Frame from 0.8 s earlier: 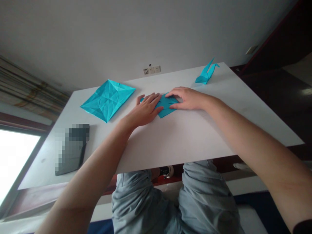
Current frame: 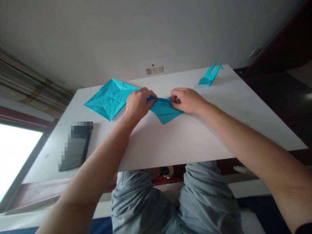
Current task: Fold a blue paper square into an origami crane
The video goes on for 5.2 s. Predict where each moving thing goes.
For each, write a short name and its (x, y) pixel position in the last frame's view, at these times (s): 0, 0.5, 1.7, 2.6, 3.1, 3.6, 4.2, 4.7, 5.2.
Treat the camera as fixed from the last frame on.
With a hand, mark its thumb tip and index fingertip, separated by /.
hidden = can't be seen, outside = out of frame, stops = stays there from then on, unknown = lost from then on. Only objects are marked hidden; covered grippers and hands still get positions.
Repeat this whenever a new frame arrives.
blue folded origami paper: (165, 109) (166, 106) (166, 108) (166, 105) (167, 99) stops
left hand: (154, 99)/(156, 98) (143, 95)/(144, 95) (151, 94)/(152, 94) (166, 99)/(159, 92) (165, 97)/(159, 89) (157, 89)/(161, 94) (159, 99)/(165, 89) (165, 91)/(162, 96) (159, 98)/(154, 90)
right hand: (172, 103)/(172, 104) (176, 103)/(174, 101) (172, 102)/(165, 101) (166, 98)/(173, 97) (167, 97)/(172, 88) (170, 93)/(169, 95) (169, 98)/(166, 89) (168, 95)/(170, 95) (168, 94)/(170, 81)

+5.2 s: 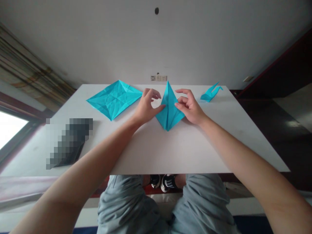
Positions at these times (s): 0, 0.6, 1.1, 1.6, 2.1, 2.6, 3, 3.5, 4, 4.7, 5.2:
blue folded origami paper: (169, 110) (171, 110) (170, 107) (171, 108) (170, 111) (170, 116) (170, 116) (170, 117) (171, 117) stops
left hand: (162, 106)/(159, 99) (172, 101)/(169, 114) (172, 100)/(169, 103) (171, 99)/(169, 104) (168, 109)/(166, 101) (170, 123)/(172, 112) (169, 133)/(174, 113) (168, 131)/(172, 114) (168, 128)/(172, 117) (169, 120)/(172, 118) (172, 122)/(171, 117)
right hand: (172, 104)/(175, 93) (172, 107)/(173, 92) (173, 102)/(179, 89) (174, 102)/(177, 91) (171, 110)/(171, 99) (172, 113)/(171, 109) stops

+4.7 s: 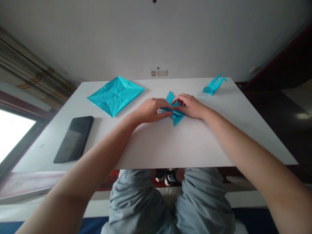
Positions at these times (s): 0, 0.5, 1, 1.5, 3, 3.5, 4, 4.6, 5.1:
left hand: (170, 114)/(173, 112) (173, 117)/(173, 112) (168, 118)/(173, 112) (166, 115)/(173, 112) (166, 117)/(174, 110) (166, 116)/(173, 110) (167, 108)/(167, 109) (165, 106)/(163, 105) (160, 109)/(159, 107)

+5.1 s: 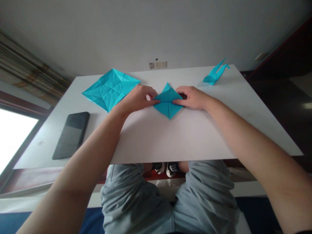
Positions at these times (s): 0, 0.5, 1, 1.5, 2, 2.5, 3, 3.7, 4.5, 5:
left hand: (158, 102)/(156, 101) (163, 100)/(159, 101) (162, 101)/(162, 99) (166, 93)/(161, 95) (166, 94)/(162, 97) (172, 99)/(163, 100) (169, 100)/(164, 100) (168, 101)/(165, 101) (167, 102)/(166, 100) (167, 103)/(167, 100)
right hand: (170, 104)/(176, 102) (170, 102)/(172, 101) (171, 102)/(172, 101) (170, 100)/(173, 99) (171, 102)/(169, 98) (175, 102)/(174, 99) (176, 102)/(174, 99) (178, 103)/(173, 99) stops

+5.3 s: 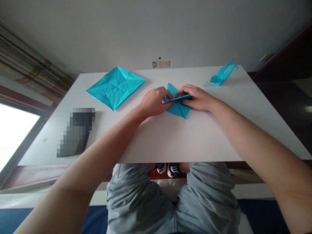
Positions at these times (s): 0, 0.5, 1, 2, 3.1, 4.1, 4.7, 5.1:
left hand: (173, 103)/(172, 100) (172, 103)/(172, 100) (172, 102)/(172, 100) (171, 103)/(172, 100) (171, 104)/(172, 100) (168, 104)/(172, 100) (165, 104)/(172, 99) (165, 104)/(172, 99)

